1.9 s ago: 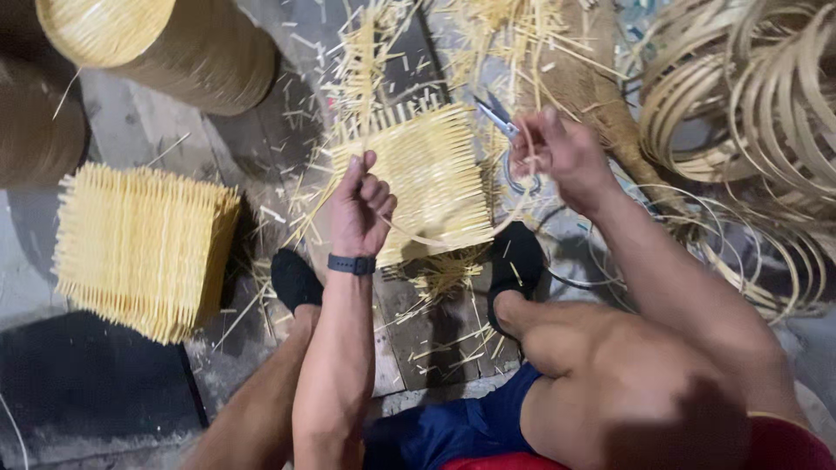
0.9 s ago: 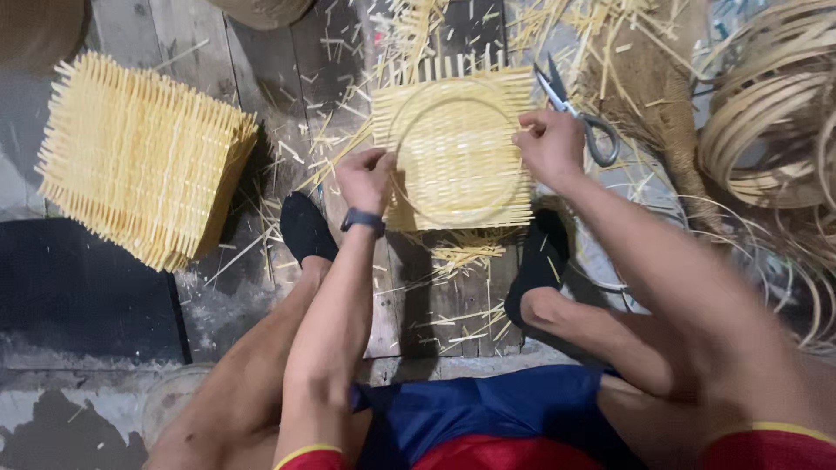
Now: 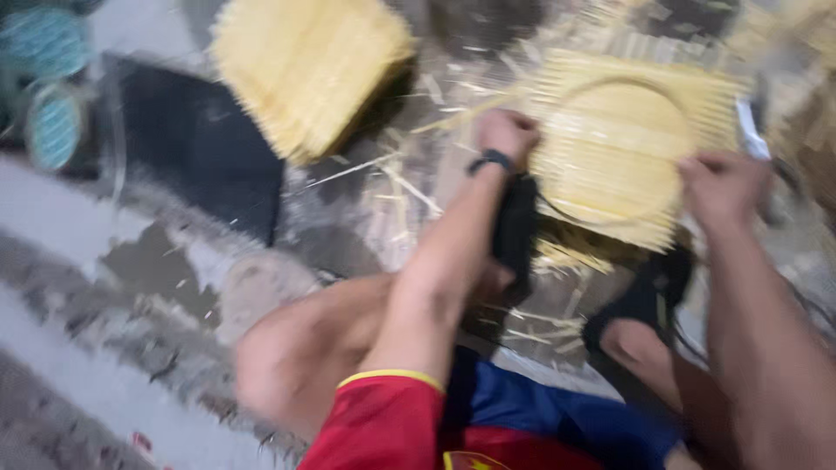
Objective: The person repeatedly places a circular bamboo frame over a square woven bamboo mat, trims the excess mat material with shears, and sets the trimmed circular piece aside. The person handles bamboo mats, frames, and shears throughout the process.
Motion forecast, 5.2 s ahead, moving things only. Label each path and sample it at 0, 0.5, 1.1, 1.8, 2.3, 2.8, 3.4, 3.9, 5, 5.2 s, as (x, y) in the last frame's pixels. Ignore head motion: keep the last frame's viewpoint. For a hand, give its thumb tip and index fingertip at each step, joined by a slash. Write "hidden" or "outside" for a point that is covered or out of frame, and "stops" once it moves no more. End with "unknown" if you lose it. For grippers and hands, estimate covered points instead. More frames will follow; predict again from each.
thin bamboo hoop: (614, 151) (621, 152) (637, 170) (610, 179) (610, 168) (606, 169) (605, 182) (621, 165) (648, 176) (645, 175)
woven bamboo mat: (624, 146) (624, 146) (646, 155) (615, 177) (614, 168) (610, 168) (613, 186) (631, 164) (660, 174) (663, 171)
large metal shears: (756, 146) (756, 146) (756, 146) (756, 146) (756, 146) (756, 146) (756, 146) (756, 146) (744, 182) (754, 197)
round wooden mold with handle: hidden hidden hidden hidden hidden hidden (603, 178) (618, 163) (649, 174) (645, 175)
left hand: (536, 136)/(531, 128) (540, 137)/(536, 129) (645, 97)/(642, 94) (628, 103)/(617, 98) (556, 123)/(544, 126) (557, 138)/(552, 140) (563, 227)/(580, 219) (505, 146)/(513, 138) (626, 214)/(643, 139) (650, 194)/(620, 126)
right hand: (689, 172)/(693, 169) (689, 168)/(701, 162) (560, 223)/(578, 175) (669, 111)/(657, 115) (579, 101)/(606, 103) (645, 63)/(654, 65) (700, 219)/(742, 172) (579, 207)/(618, 126) (728, 226)/(771, 212) (740, 232)/(762, 230)

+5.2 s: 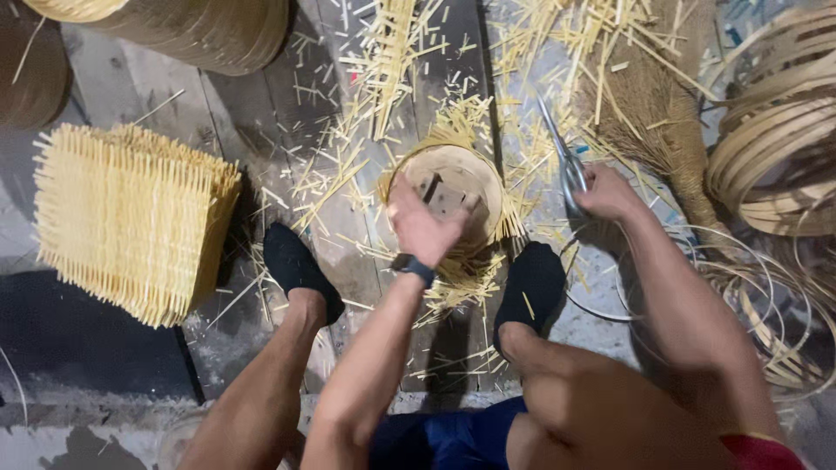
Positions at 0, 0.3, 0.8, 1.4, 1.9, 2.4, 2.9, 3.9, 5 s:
thin bamboo hoop: (447, 198) (442, 199) (452, 195) (446, 192) (453, 195) (439, 201) (440, 204) (432, 206) (433, 210)
woven bamboo mat: (449, 196) (442, 199) (451, 198) (443, 195) (450, 195) (436, 199) (439, 201) (431, 204) (433, 210)
large metal shears: (566, 159) (523, 181) (511, 158) (521, 151) (508, 149) (503, 152) (490, 152) stops
round wooden mold with handle: (447, 198) (443, 199) (453, 197) (446, 195) (455, 197) (440, 202) (441, 204) (432, 206) (434, 211)
left hand: (461, 211)/(403, 170) (471, 218)/(417, 168) (470, 228)/(441, 163) (476, 227)/(413, 171) (457, 240)/(437, 170) (443, 241)/(432, 170) (467, 225)/(400, 173) (453, 233)/(400, 173) (423, 240)/(452, 183)
right hand: (567, 195)/(585, 183) (531, 202)/(557, 174) (537, 174)/(551, 155) (538, 163)/(560, 147) (528, 159)/(544, 136) (527, 159)/(545, 147) (521, 166)/(536, 157) (522, 164)/(535, 139) (526, 167)/(534, 156)

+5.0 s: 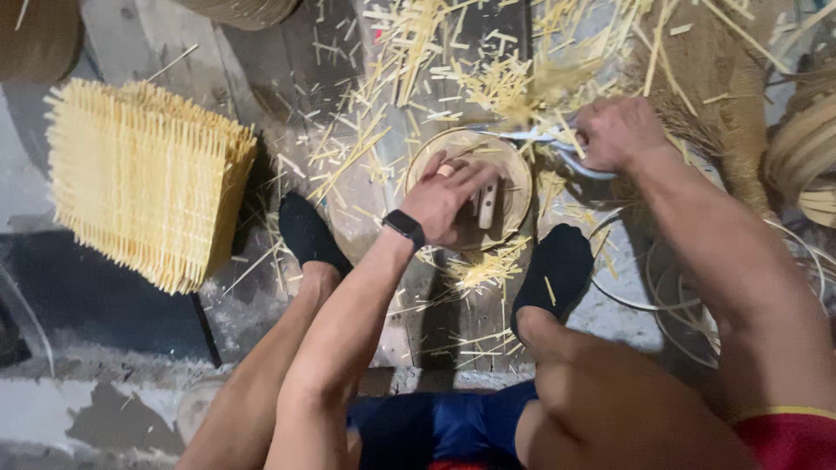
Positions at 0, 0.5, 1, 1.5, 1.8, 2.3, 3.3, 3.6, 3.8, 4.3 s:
thin bamboo hoop: (469, 189) (475, 193) (488, 197) (487, 193) (487, 191) (480, 178) (437, 159) (427, 153) (437, 114) outside
woven bamboo mat: (469, 189) (475, 193) (488, 197) (487, 193) (487, 191) (480, 178) (437, 159) (427, 153) (437, 114) outside
large metal shears: (555, 140) (651, 93) stops
round wooden mold with handle: (470, 191) (475, 197) (487, 200) (487, 196) (486, 187) (480, 177) (623, 137) (632, 127) stops
left hand: (454, 220)/(493, 161) (465, 134)/(462, 132) (484, 133)/(479, 127) (429, 188)/(423, 187) (427, 192)/(428, 192) (442, 214)/(449, 217) (370, 133)/(378, 144) (479, 189)/(464, 158) (445, 202)/(454, 167) outside
right hand: (578, 146)/(588, 135) (570, 159)/(587, 139) (534, 169)/(541, 169) (541, 201)/(539, 202) (546, 202)/(538, 204) (528, 203)/(529, 199) (616, 146)/(639, 115) (591, 145)/(640, 91) (590, 148)/(637, 96) (594, 156)/(643, 97)

